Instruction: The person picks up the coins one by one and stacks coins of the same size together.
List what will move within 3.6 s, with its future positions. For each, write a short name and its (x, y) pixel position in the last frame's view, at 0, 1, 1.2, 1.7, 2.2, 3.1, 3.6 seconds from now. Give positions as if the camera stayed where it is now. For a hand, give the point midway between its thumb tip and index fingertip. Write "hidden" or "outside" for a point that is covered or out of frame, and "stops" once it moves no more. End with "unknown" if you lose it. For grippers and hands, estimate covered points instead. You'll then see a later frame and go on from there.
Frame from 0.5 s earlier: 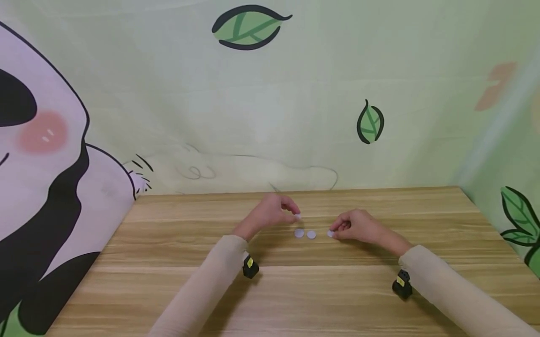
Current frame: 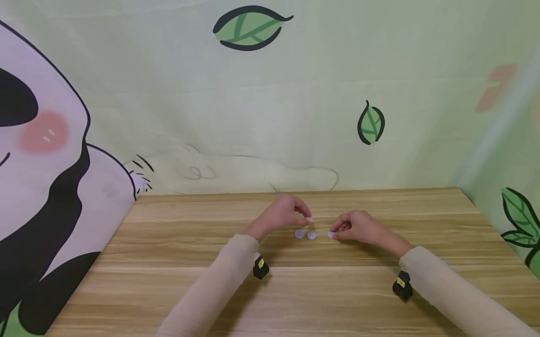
small silver coin: (310, 220) (326, 231) (329, 232) stops
left hand: (304, 217) (318, 228) stops

